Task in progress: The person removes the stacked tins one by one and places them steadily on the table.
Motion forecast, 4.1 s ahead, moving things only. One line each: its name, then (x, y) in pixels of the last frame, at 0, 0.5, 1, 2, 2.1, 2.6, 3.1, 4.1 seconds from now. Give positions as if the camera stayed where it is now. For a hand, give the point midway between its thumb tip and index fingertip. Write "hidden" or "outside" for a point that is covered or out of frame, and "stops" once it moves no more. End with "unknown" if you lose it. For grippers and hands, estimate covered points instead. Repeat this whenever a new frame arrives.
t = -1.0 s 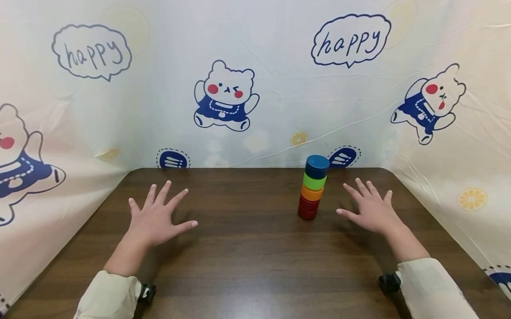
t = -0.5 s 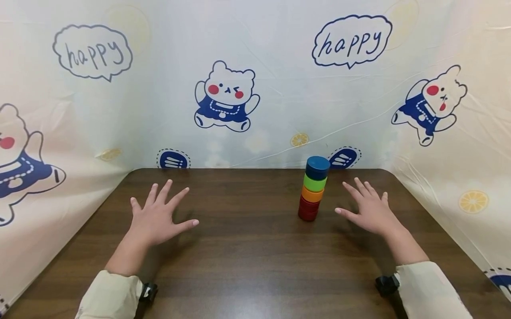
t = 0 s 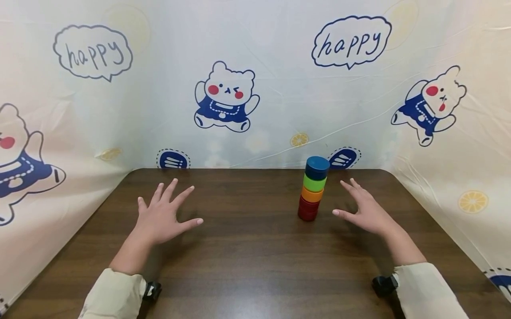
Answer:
left hand: (189, 202) (198, 199) (207, 198) (229, 192) (231, 192) (243, 189) (254, 185) (276, 182)
right hand: (331, 196) (327, 192) (324, 190) (315, 184) (315, 184) (314, 184) (311, 184) (310, 184)

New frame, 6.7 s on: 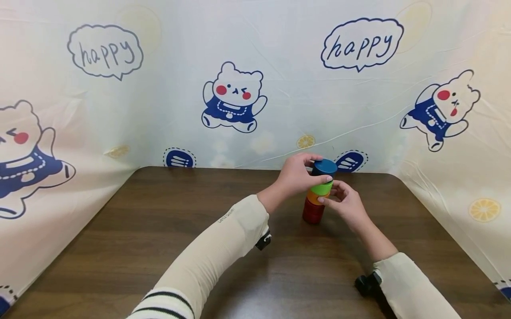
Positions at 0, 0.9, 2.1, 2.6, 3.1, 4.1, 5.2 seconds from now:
blue round tin: (324, 170) (321, 170) (299, 175) (293, 180) (289, 186) (275, 201) (267, 201)
left hand: (321, 168) (316, 168) (294, 174) (289, 179) (284, 186) (271, 200) (262, 199)

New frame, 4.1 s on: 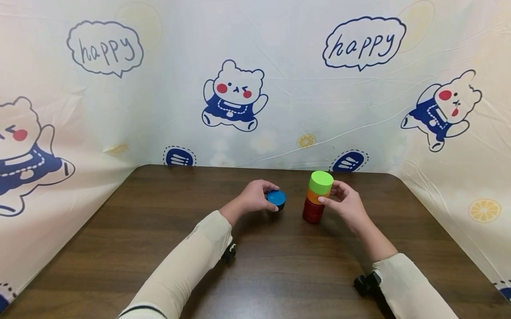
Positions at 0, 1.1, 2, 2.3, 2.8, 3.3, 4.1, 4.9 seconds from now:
left hand: (272, 199) (263, 198) (266, 188) (269, 186) (278, 184) (292, 183) (307, 180) (315, 180)

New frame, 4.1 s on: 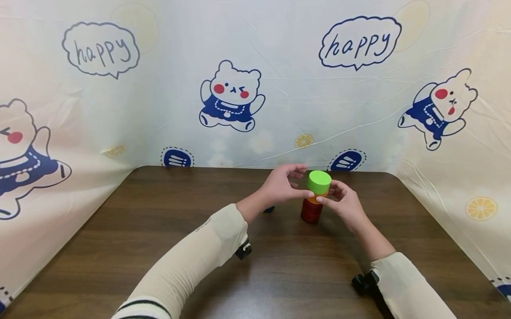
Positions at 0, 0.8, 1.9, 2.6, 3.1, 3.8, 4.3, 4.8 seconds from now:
green round tin: (319, 182) (319, 181) (316, 183) (311, 184) (307, 185) (300, 186) (292, 190) (277, 189)
left hand: (305, 180) (312, 180) (307, 182) (302, 184) (298, 185) (291, 186) (281, 189) (267, 188)

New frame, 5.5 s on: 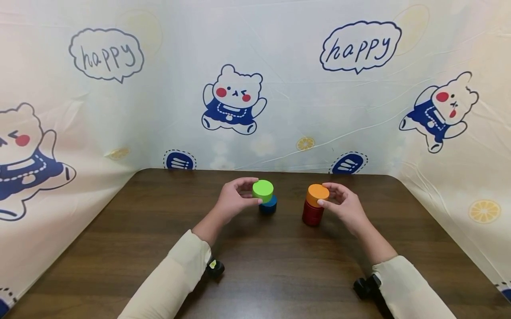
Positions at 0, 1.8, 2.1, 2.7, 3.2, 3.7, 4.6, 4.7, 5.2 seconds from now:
green round tin: (263, 191) (239, 198) (240, 202) (245, 202) stops
left hand: (253, 190) (231, 198) (231, 202) (236, 203) (236, 203) (234, 201) (241, 192) (243, 190) (259, 190)
right hand: (314, 193) (314, 192) (314, 192) (314, 193) (313, 193) (314, 193) (316, 197) (316, 199) (313, 204)

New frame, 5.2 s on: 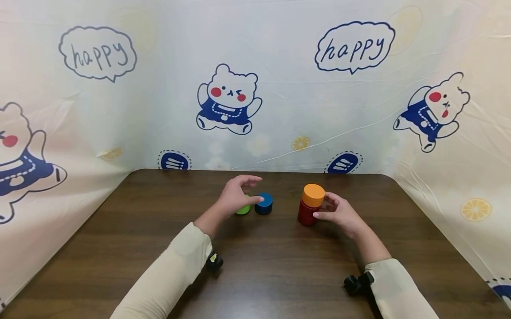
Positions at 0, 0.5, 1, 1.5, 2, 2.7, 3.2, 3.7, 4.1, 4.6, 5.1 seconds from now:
orange round tin: (313, 195) (313, 195) (313, 195) (313, 195) (313, 195) (313, 195) (313, 195) (312, 195) (310, 196) (305, 197) (300, 199)
left hand: (255, 190) (275, 190) (289, 195) (297, 193) (303, 192) (306, 193) (306, 193) (305, 193) (302, 194) (298, 196) (293, 198)

